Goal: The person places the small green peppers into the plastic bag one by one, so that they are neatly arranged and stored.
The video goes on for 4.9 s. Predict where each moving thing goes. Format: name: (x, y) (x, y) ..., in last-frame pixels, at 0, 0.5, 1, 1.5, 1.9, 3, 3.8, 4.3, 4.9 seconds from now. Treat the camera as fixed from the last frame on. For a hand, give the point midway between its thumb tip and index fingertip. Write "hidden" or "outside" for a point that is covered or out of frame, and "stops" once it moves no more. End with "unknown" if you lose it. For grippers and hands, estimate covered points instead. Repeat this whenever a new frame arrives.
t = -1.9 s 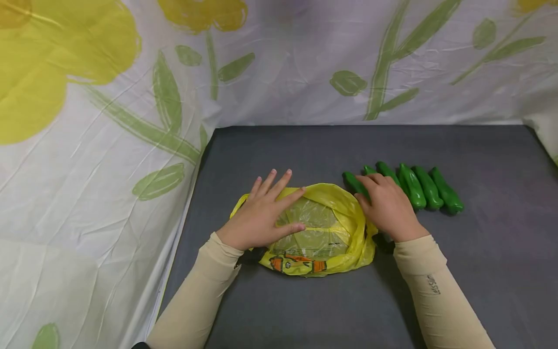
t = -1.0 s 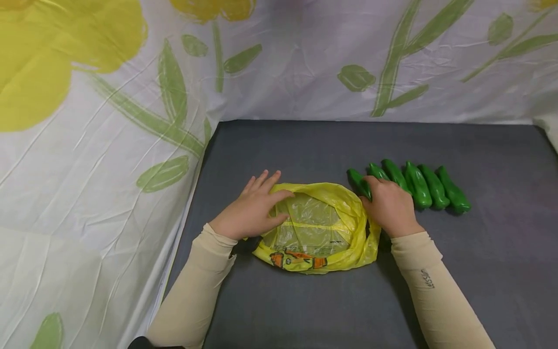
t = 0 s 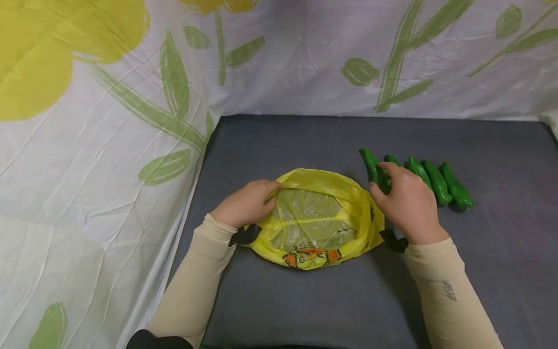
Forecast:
yellow plastic bag: (316, 218) (321, 214) (330, 211) (331, 212) (331, 212) (326, 214) stops
small green pepper: (373, 170) (351, 188) (317, 207) (297, 219) (293, 225) stops
left hand: (275, 192) (284, 190) (284, 188) (285, 189) (287, 189) (282, 188) stops
right hand: (370, 175) (344, 188) (310, 211) (290, 222) (286, 226) (350, 177) (387, 177) (384, 183) (378, 184)

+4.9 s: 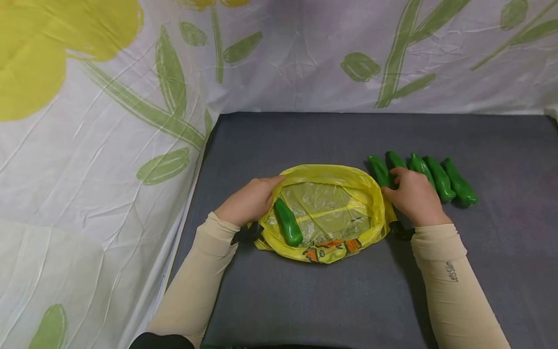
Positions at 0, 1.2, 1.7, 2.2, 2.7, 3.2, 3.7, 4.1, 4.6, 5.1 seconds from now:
small green pepper: (381, 174) (390, 164) (364, 174) (340, 188) (326, 197) (316, 205) (307, 210) (304, 215) stops
left hand: (278, 186) (279, 186) (281, 186) (282, 187) (285, 188) stops
right hand: (380, 181) (390, 171) (365, 182) (340, 194) (326, 202) (314, 210) (306, 216) (300, 221) (302, 221) (320, 203)

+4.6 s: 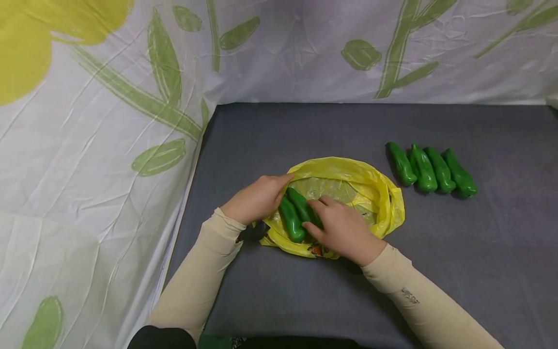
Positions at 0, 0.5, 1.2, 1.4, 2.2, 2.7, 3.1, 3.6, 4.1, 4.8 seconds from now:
right hand: (301, 214) (320, 196) (362, 166) (374, 162) (395, 163) (395, 168) (394, 170) (392, 171) (393, 169) (388, 166)

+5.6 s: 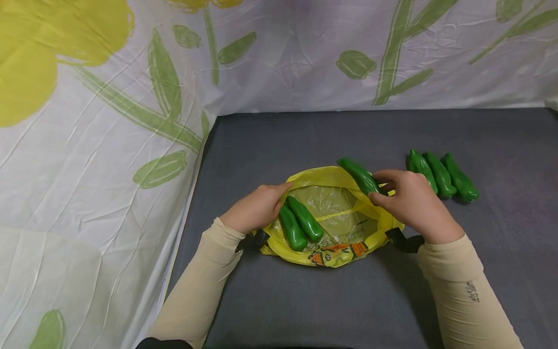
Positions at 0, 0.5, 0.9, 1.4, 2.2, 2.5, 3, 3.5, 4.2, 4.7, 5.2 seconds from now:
small green pepper: (361, 177) (346, 188) (334, 194) (322, 200) (313, 205) (313, 207) (313, 207) (317, 210) stops
right hand: (363, 186) (352, 196) (340, 203) (328, 210) (317, 214) (315, 215) (318, 212) (325, 203) (342, 188) (366, 174) (387, 168)

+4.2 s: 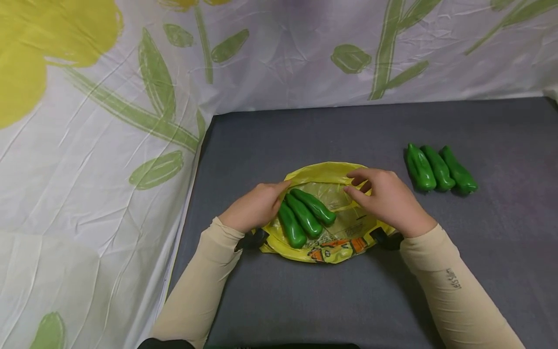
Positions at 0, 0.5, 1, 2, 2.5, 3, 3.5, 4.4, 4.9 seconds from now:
small green pepper: (420, 168) (420, 168) (420, 168) (415, 164) (415, 163) (411, 160) (404, 160) (397, 164) (396, 163)
right hand: (340, 184) (363, 169) (385, 163) (418, 165) (420, 166) (414, 176) (405, 171) (398, 173) (397, 172)

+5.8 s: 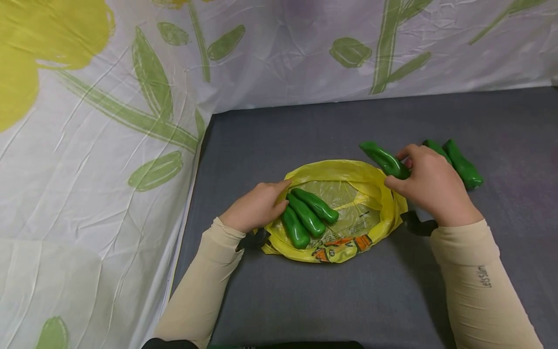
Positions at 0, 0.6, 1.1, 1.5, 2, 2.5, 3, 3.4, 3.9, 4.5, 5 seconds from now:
small green pepper: (385, 161) (363, 171) (346, 180) (340, 184) (336, 186) (329, 189) (327, 191) (326, 193) (325, 195) stops
right hand: (385, 169) (365, 180) (351, 189) (345, 191) (341, 193) (334, 195) (332, 196) (331, 197) (329, 198) (330, 195) (347, 182)

